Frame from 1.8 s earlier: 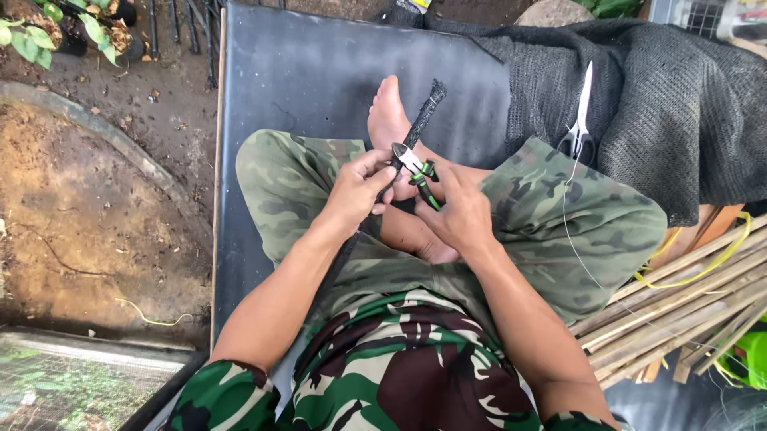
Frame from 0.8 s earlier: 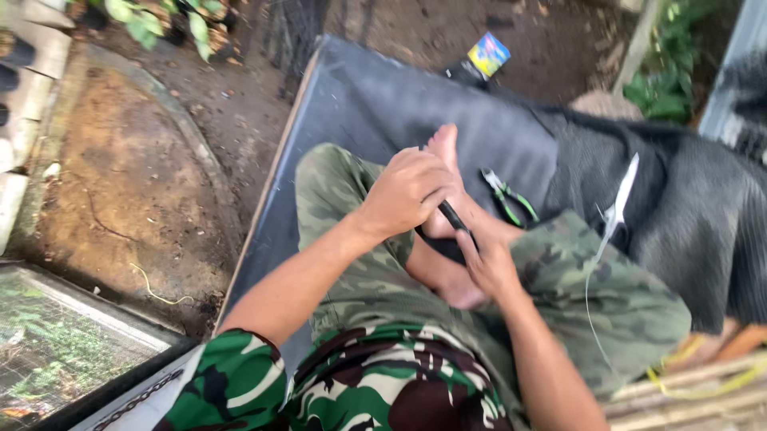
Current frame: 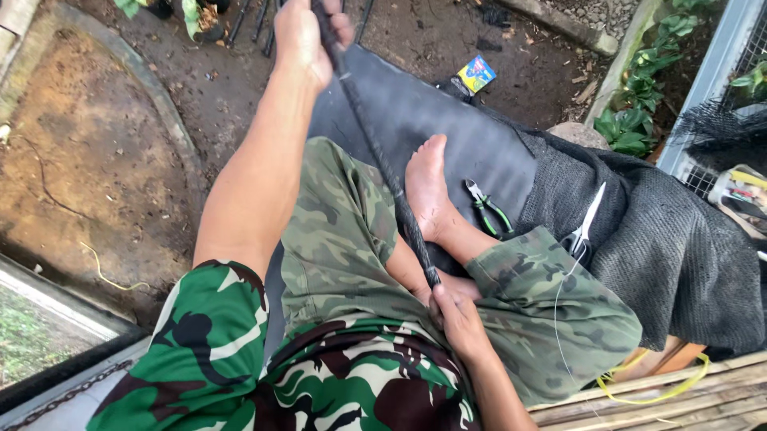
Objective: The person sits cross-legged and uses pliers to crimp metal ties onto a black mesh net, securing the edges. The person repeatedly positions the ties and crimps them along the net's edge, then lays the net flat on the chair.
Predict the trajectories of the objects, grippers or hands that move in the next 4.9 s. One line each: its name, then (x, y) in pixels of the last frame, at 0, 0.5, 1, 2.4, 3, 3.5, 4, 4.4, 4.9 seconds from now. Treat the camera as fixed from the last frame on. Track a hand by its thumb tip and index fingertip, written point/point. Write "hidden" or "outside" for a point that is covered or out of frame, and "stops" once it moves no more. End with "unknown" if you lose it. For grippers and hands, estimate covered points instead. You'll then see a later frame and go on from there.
black mesh-wrapped stick: (363, 126) (420, 117) (398, 121) (388, 128) (415, 109) hidden hidden hidden hidden
green-handled pliers: (484, 206) (484, 206) (484, 206) (484, 206) (484, 206) (484, 206) (484, 206) (484, 206) (514, 220)
left hand: outside/(331, 1) (421, 131)/(430, 148) (396, 104)/(408, 124) (402, 123)/(399, 135) (417, 172)/(430, 175) (295, 141)/(285, 155) (258, 65)/(233, 29) (270, 176)/(249, 162) (455, 316)/(460, 301)
right hand: (440, 287)/(438, 314) (440, 260)/(425, 275) (428, 260)/(415, 278) (478, 168)/(473, 164) (422, 228)/(415, 250) (418, 264)/(411, 268) (414, 272)/(412, 275) (497, 238)/(513, 229) (495, 226)/(512, 220)

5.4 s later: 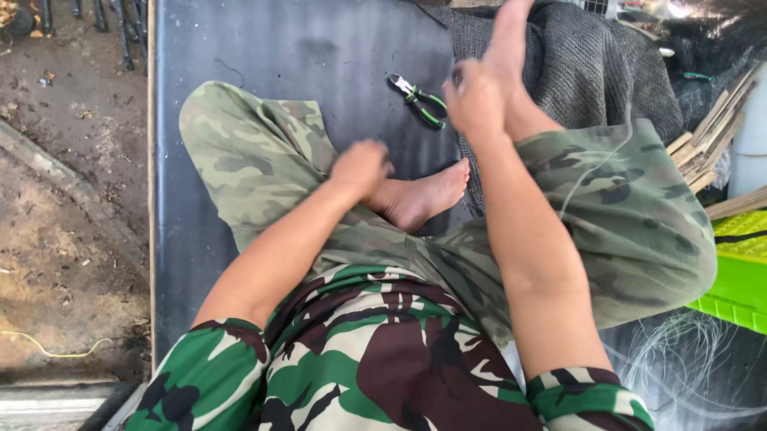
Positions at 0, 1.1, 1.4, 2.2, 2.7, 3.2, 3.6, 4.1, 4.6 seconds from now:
green-handled pliers: (417, 101) (473, 45) (465, 49) (382, 154) stops
left hand: (390, 167)/(382, 156) (413, 105)/(436, 81) unknown
right hand: (448, 80)/(459, 66) (456, 55)/(465, 53) (445, 62)/(463, 50) (346, 147)/(322, 143) (238, 104)/(215, 85) outside (389, 25)/(423, 8) (352, 12)/outside (321, 116)/(297, 91)

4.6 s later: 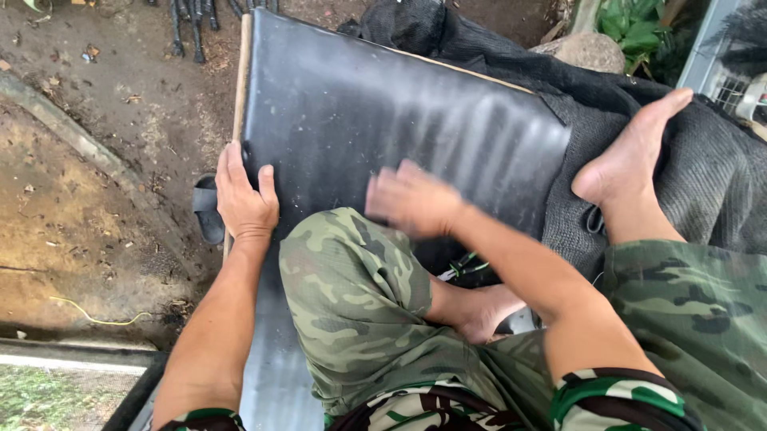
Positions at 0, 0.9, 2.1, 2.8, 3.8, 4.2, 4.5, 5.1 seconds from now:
green-handled pliers: (464, 267) (554, 173) (619, 241) stops
black mesh net: (671, 162) (671, 162) (671, 162) (684, 147) (669, 149) (681, 133) (654, 110) (708, 131)
left hand: (268, 166)/(231, 142) (299, 149)/(262, 128) (439, 106)/(422, 92) (539, 112)/(551, 96) (500, 93)/(506, 85) outside unknown
right hand: (400, 214)/(378, 184) (551, 196)/(573, 172) (590, 126)/(601, 108) (609, 136)/(609, 131) (627, 130)/(646, 120) (657, 107)/(660, 101) (713, 86)/(719, 70) (651, 112)/(653, 97)

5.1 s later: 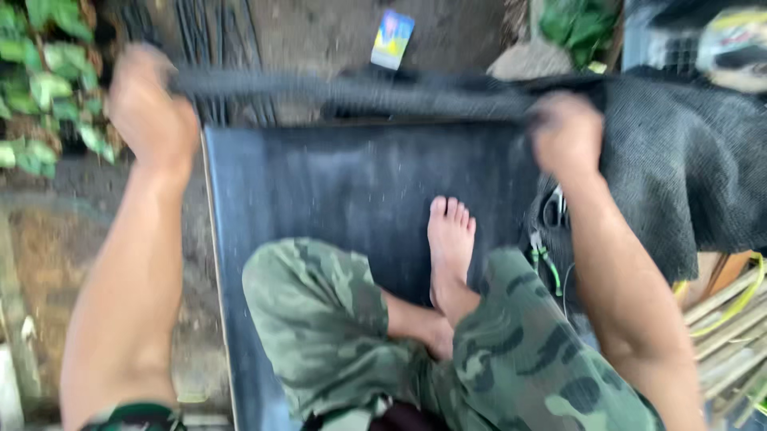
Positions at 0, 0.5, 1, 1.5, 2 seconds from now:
black mesh net: (587, 126) (551, 142) (546, 161) stops
left hand: (170, 94)/(178, 74) (233, 221)/(234, 212) (232, 235)/(233, 215) (246, 240)/(225, 225) (232, 262)/(213, 255)
right hand: (525, 122)/(522, 108) (501, 175)/(500, 162) (507, 222)/(505, 203) (503, 227)/(503, 206) (520, 190)/(521, 191)

